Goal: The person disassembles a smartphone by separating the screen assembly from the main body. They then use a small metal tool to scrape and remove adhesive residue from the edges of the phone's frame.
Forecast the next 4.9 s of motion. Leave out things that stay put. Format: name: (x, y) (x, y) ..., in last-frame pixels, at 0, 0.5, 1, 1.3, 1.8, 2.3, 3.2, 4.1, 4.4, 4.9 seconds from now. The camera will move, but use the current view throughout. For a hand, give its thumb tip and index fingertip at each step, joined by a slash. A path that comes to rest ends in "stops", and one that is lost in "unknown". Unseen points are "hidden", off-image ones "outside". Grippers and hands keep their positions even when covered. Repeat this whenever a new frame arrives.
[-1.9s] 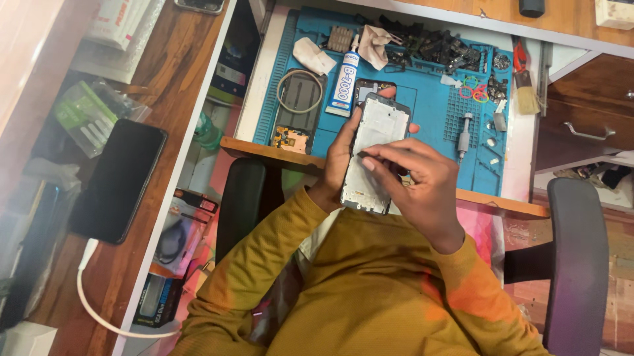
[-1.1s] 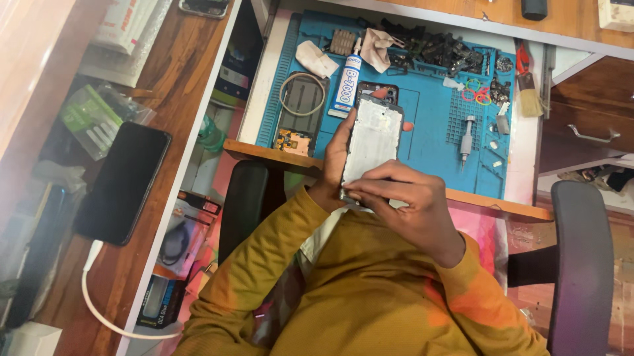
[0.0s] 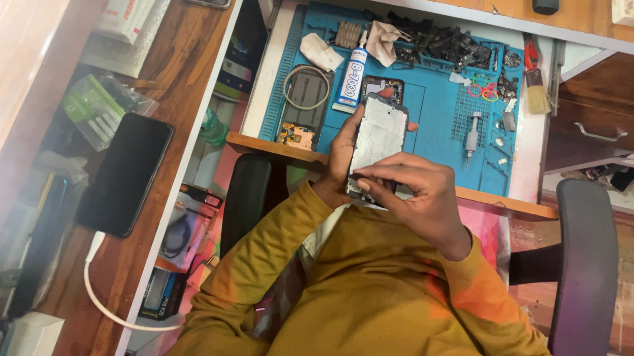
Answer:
left hand: (359, 104)/(390, 91) (362, 106)/(393, 98) (358, 106)/(390, 99) (361, 105)/(392, 101) (361, 108)/(393, 104) (358, 109)/(390, 105) (367, 109)/(395, 110) (373, 112)/(398, 115) stops
right hand: (361, 185)/(359, 170) (359, 197)/(350, 185) (357, 194)/(350, 180) (357, 196)/(350, 184) (353, 200)/(346, 186) (351, 196)/(346, 184) (355, 192)/(348, 179) (361, 181)/(358, 169) (356, 193)/(351, 178) (361, 189)/(356, 175)

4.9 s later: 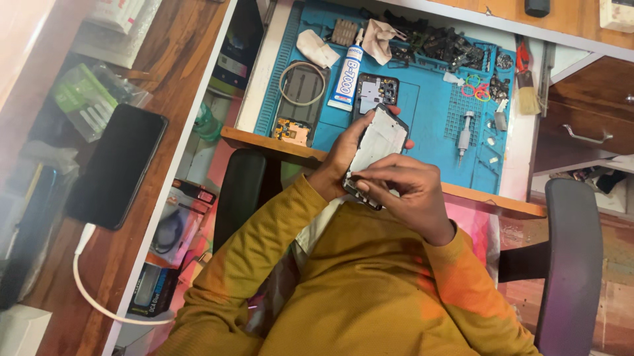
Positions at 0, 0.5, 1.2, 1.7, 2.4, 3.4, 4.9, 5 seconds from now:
phone frame with silver plate: (376, 156) (377, 155) (378, 155) (384, 165) (416, 130) (419, 145) stops
small metal scraping blade: (354, 178) hidden hidden (423, 125) (470, 116) (387, 113) (390, 122) (386, 121)
left hand: (372, 110)/(398, 113) (371, 110)/(398, 112) (375, 110)/(401, 112) (383, 119)/(411, 107) (415, 160)/(394, 101) (413, 176)/(400, 113) (414, 178)/(404, 124) (415, 180)/(407, 123)
right hand: (362, 185)/(358, 172) (360, 193)/(352, 182) (355, 194)/(350, 184) (422, 136)/(422, 127) (469, 122)/(476, 117) (390, 123)/(398, 108) (391, 132)/(396, 119) (392, 129)/(400, 118)

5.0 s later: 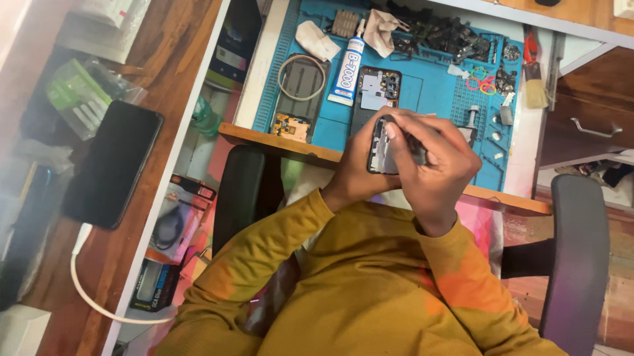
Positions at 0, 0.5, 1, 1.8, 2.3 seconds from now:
small metal scraping blade: (388, 119) (373, 138) (373, 140) (382, 124) (382, 120)
left hand: (418, 179)/(409, 120) (415, 177)/(409, 127) (412, 184)/(403, 120) stops
right hand: (394, 127)/(403, 116) (381, 142)/(386, 129) (383, 140)/(382, 128) (389, 132)/(390, 117) (388, 129)/(394, 113)

